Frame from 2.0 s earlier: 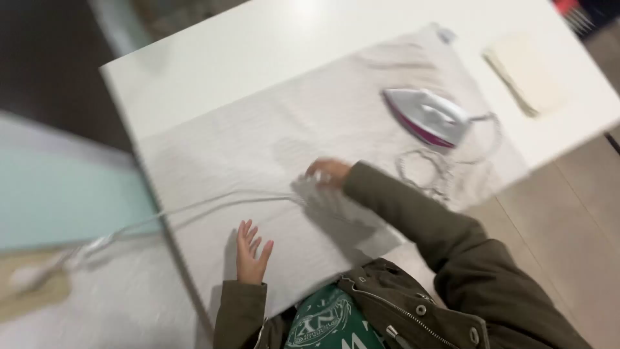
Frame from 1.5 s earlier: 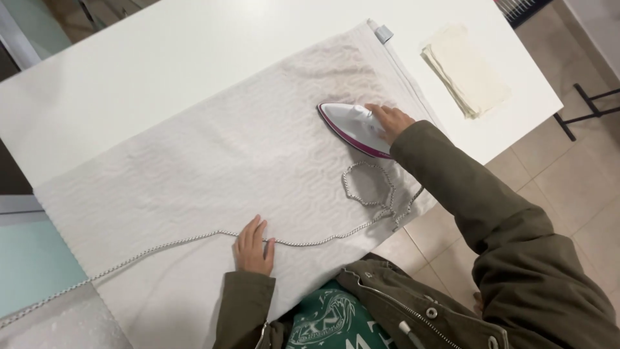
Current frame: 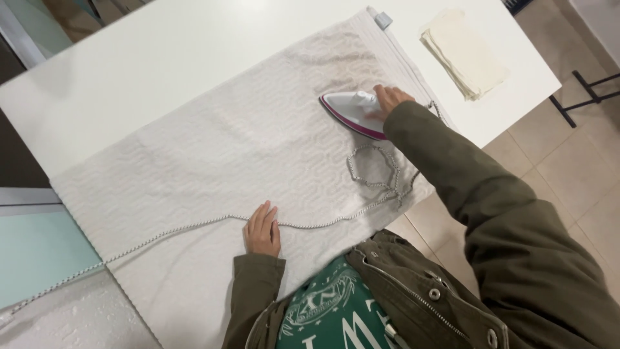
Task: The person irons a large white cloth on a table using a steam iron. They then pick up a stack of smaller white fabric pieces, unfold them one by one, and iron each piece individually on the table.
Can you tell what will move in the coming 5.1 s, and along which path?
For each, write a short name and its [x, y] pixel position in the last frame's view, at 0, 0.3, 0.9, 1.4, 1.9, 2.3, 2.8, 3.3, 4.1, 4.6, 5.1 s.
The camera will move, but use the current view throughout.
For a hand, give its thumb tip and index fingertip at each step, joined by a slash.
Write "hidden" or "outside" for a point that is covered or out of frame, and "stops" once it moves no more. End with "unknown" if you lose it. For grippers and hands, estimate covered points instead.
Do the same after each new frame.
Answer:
white and purple steam iron: [358, 112] [357, 114] [356, 112] [357, 113] [373, 104] outside [316, 123] [351, 112] [364, 104] stops
braided iron power cord: [238, 218] [238, 218] [238, 218] [238, 218] [255, 202] [174, 115] [216, 96] [186, 99] [182, 102] stops
left hand: [275, 222]/[275, 209] [274, 222]/[275, 209] [273, 221]/[274, 209] [274, 223]/[275, 209] [244, 199]/[246, 188] [47, 177]/[59, 172] [168, 132]/[168, 127] [163, 182]/[160, 148] [219, 232]/[208, 216] [213, 265]/[188, 255] unknown
right hand: [367, 118]/[376, 93] [370, 126]/[369, 91] [368, 122]/[372, 88] [368, 125]/[370, 89] [389, 98]/[395, 90] outside [345, 114]/[331, 95] [366, 106]/[360, 82] [452, 108]/[467, 84] [401, 168]/[412, 145] [444, 145]/[446, 125]

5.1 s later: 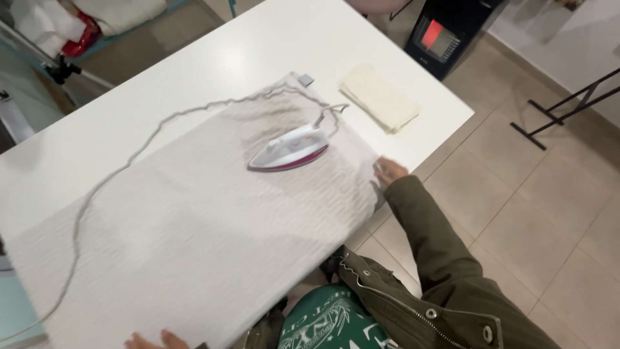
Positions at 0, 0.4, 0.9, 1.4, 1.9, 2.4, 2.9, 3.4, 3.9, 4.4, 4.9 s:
stack of cream fabric pieces: [379, 99] [370, 92] [398, 83] [281, 241] [171, 297] stops
right hand: [374, 174]/[374, 156] [395, 123]/[383, 105] [408, 80]/[407, 67] [304, 207]/[297, 188] [226, 235]/[226, 213] [286, 167]/[285, 140] [289, 173]/[306, 148] [285, 165]/[301, 133] [289, 165]/[306, 132] [238, 166]/[230, 152] [214, 178]/[208, 157]

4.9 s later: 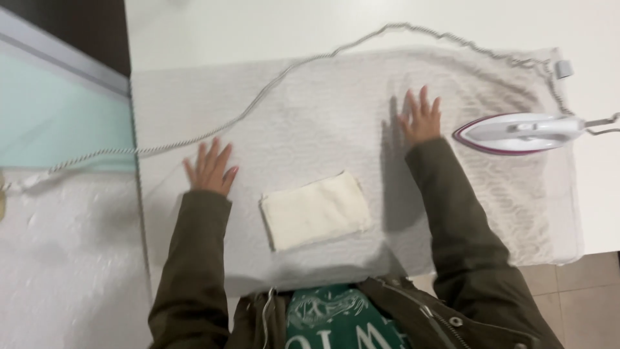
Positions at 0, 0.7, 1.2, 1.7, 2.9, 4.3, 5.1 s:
stack of cream fabric pieces: [316, 210] [314, 220] [299, 211] [234, 159] [245, 154] stops
left hand: [235, 171]/[226, 146] [285, 208]/[277, 180] [267, 214]/[261, 198] [237, 172]/[223, 149] [285, 194]/[284, 169] [325, 205]/[323, 184] [323, 206]/[323, 185]
right hand: [398, 123]/[408, 98] [344, 206]/[367, 189] [330, 203]/[339, 180] [288, 179]/[289, 150] [485, 226]/[513, 216] [551, 217]/[579, 205] [543, 139]/[550, 112]

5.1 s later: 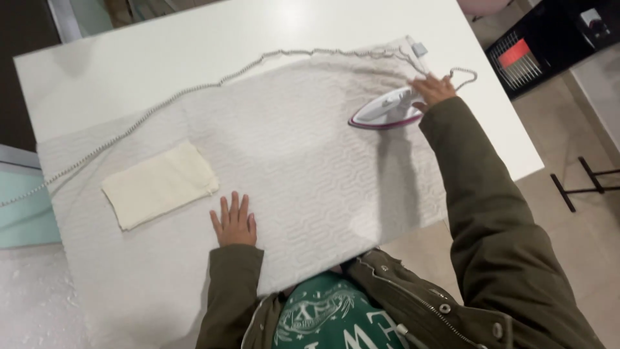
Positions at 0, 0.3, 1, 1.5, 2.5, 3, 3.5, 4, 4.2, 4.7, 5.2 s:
white and purple steam iron: [391, 109] [373, 118] [307, 152] [320, 168] [379, 130] [380, 130] [337, 120] [303, 125] [292, 142] [354, 136] [353, 137]
left hand: [252, 215]/[246, 195] [253, 215]/[246, 195] [254, 218]/[247, 199] [260, 209]/[250, 191] [343, 126]/[335, 105] [312, 187]/[309, 163] [269, 258]/[258, 237] [262, 261]/[250, 240] [260, 253]/[251, 233] [288, 169]/[281, 151] [321, 137]/[314, 116]
right hand: [416, 105]/[411, 83] [386, 116]/[382, 101] [316, 143]/[311, 126] [332, 165]/[325, 146] [391, 130]/[390, 109] [399, 139]/[392, 109] [337, 116]/[346, 103] [301, 125]/[311, 113] [293, 142]/[301, 127] [353, 130]/[362, 116] [358, 131]/[365, 117]

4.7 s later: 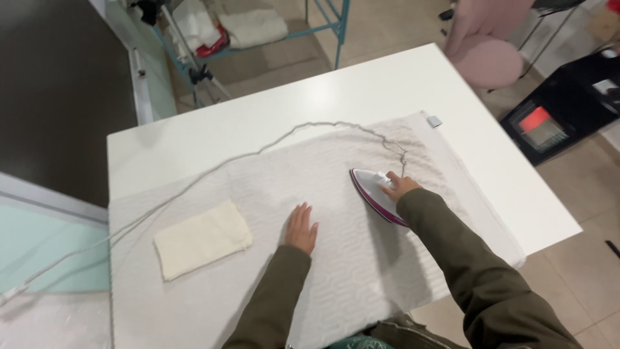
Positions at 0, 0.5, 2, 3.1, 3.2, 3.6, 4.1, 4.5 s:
white and purple steam iron: [378, 193] [377, 193] [318, 177] [400, 206] [400, 207] [399, 203] [409, 194] [415, 192]
left hand: [316, 223]/[309, 207] [346, 194]/[340, 175] [282, 278]/[270, 261] [342, 199]/[333, 180] [342, 199]/[332, 180] [342, 198]/[333, 179] [271, 230]/[268, 217] [248, 235]/[239, 224]
right hand: [376, 187]/[384, 175] [381, 188]/[387, 176] [319, 180]/[328, 166] [404, 206]/[411, 194] [405, 204]/[412, 194] [405, 203]/[413, 194] [412, 193]/[420, 174] [376, 219]/[381, 196]

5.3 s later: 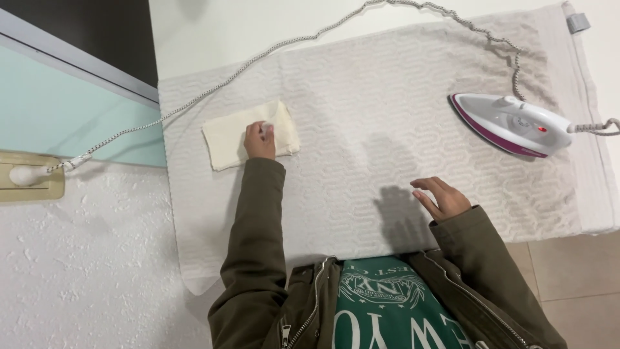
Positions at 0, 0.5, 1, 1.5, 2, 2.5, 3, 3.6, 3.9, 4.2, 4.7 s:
white and purple steam iron: [511, 124] [511, 124] [511, 124] [511, 124] [511, 124] [492, 121] [427, 160] [359, 161] [350, 164] [348, 171] [401, 149]
single thin white fabric piece: hidden [471, 171] [406, 165] [385, 148] [372, 144] [380, 139] [365, 144] stops
left hand: [273, 128]/[267, 123] [375, 155]/[378, 147] [340, 163]/[340, 154] [345, 162]/[340, 162] [339, 152]/[334, 151] [339, 150]/[333, 150] [338, 150]/[332, 152] [317, 157]/[319, 150] [307, 163]/[307, 157] [307, 162]/[307, 156] [363, 158]/[361, 135]
right hand: [415, 193]/[415, 184] [419, 195]/[433, 148] [422, 169]/[424, 165] [424, 154]/[429, 147] [413, 141]/[420, 137] [498, 117]/[517, 95] [439, 157]/[453, 151] [363, 164]/[378, 161] [351, 171]/[367, 163] [350, 173]/[366, 166] [400, 152]/[417, 153]

